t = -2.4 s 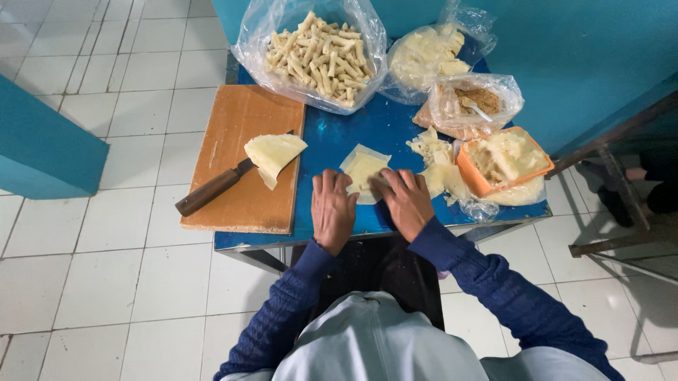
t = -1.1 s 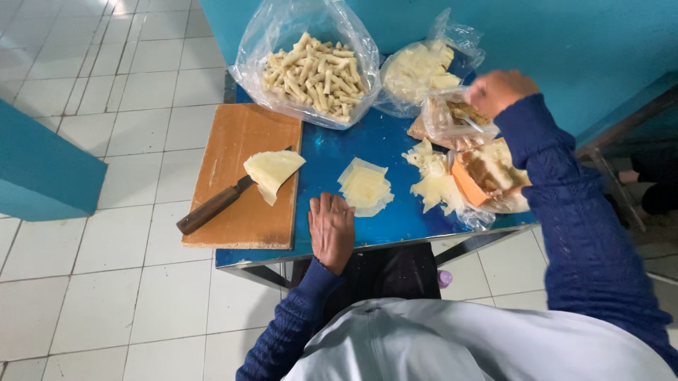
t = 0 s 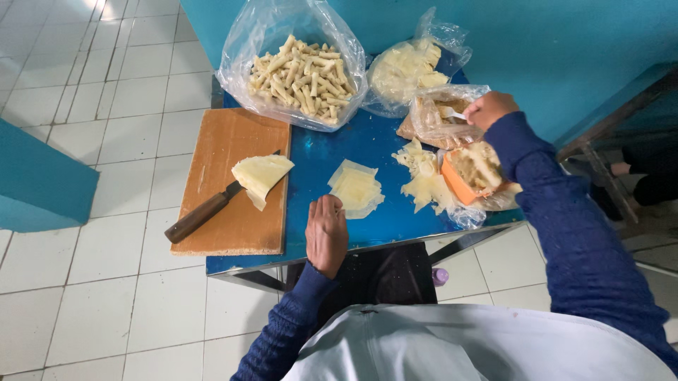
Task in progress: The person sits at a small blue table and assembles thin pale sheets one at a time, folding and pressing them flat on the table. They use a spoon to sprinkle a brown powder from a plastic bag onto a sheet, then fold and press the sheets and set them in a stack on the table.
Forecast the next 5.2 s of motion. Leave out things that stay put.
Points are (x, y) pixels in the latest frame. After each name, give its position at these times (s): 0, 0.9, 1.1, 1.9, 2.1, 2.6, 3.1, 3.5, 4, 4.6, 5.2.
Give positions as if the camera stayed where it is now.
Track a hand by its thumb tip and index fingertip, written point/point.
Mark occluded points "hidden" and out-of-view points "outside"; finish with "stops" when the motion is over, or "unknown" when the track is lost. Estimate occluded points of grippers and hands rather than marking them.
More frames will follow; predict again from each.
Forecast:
white plastic spoon: (456, 114) (372, 194) (371, 196) (441, 134) (460, 117) stops
left hand: (340, 212)/(338, 207) (351, 203)/(337, 191) (352, 201)/(340, 188) (356, 211)/(352, 195) (354, 207)/(351, 195) (354, 209)/(353, 198) (356, 206)/(356, 200) (353, 200)/(355, 200) (359, 211)/(356, 202) (354, 199)/(354, 197) (344, 200)/(341, 190)
right hand: (467, 115)/(464, 115) (395, 191)/(391, 189) (399, 196)/(389, 190) (460, 119)/(463, 115) (400, 195)/(390, 187) (384, 195)/(389, 191) (377, 208)/(372, 195) (366, 194)/(366, 192) (367, 206)/(365, 198) (365, 198)/(366, 192) (372, 201)/(363, 189)

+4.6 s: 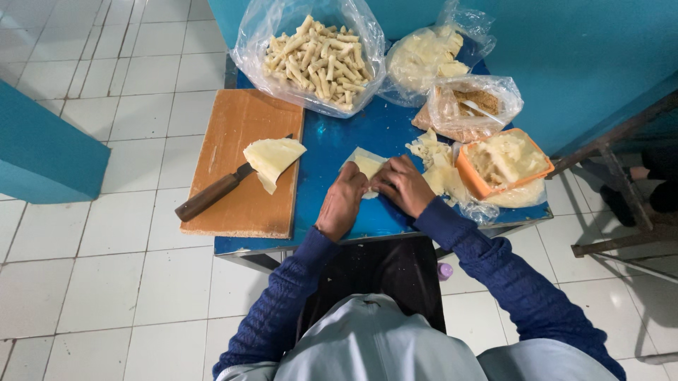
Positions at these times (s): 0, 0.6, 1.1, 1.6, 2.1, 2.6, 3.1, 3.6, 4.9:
white plastic spoon: (478, 109) (478, 109) (478, 109) (478, 109) (476, 108) (479, 105) (485, 104) (389, 169) (475, 109)
thin pale pastry sheet: (368, 178) (364, 180) (362, 171) (379, 126) hidden hidden hidden hidden hidden
left hand: (363, 188)/(363, 186) (353, 189)/(351, 178) (353, 192)/(344, 182) (352, 192)/(344, 184) (352, 192)/(346, 189) (350, 190)/(347, 189) (347, 187)/(344, 180) (348, 183)/(340, 174) (364, 201)/(360, 180)
right hand: (374, 189)/(375, 182) (381, 191)/(372, 179) (379, 172)/(353, 148) (380, 122)/(378, 101) (480, 93)/(477, 98) (490, 107)/(485, 111) (490, 101)/(490, 100) (407, 170)/(402, 168) (415, 157)/(406, 159)

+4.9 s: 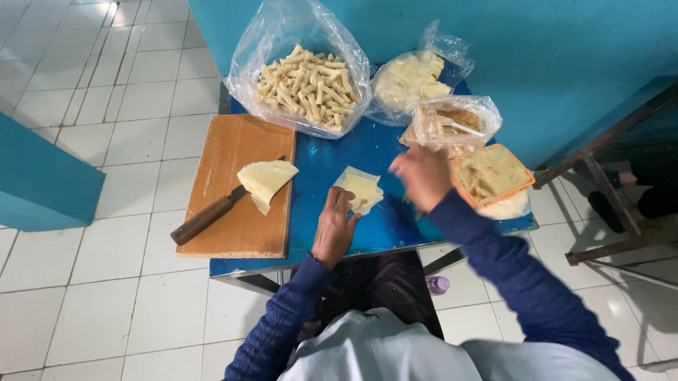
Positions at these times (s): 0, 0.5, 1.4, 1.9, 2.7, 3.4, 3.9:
left hand: (358, 217)/(352, 197) (368, 215)/(365, 190) (368, 218)/(367, 190) (363, 219)/(357, 199) (354, 199)/(354, 200) (352, 206)/(350, 196) (345, 202)/(338, 190)
right hand: (405, 173)/(397, 175) (379, 193)/(381, 187) (375, 204)/(366, 185) (370, 198)/(365, 181) (365, 206)/(364, 199) (362, 201)/(361, 195) (369, 202)/(356, 187)

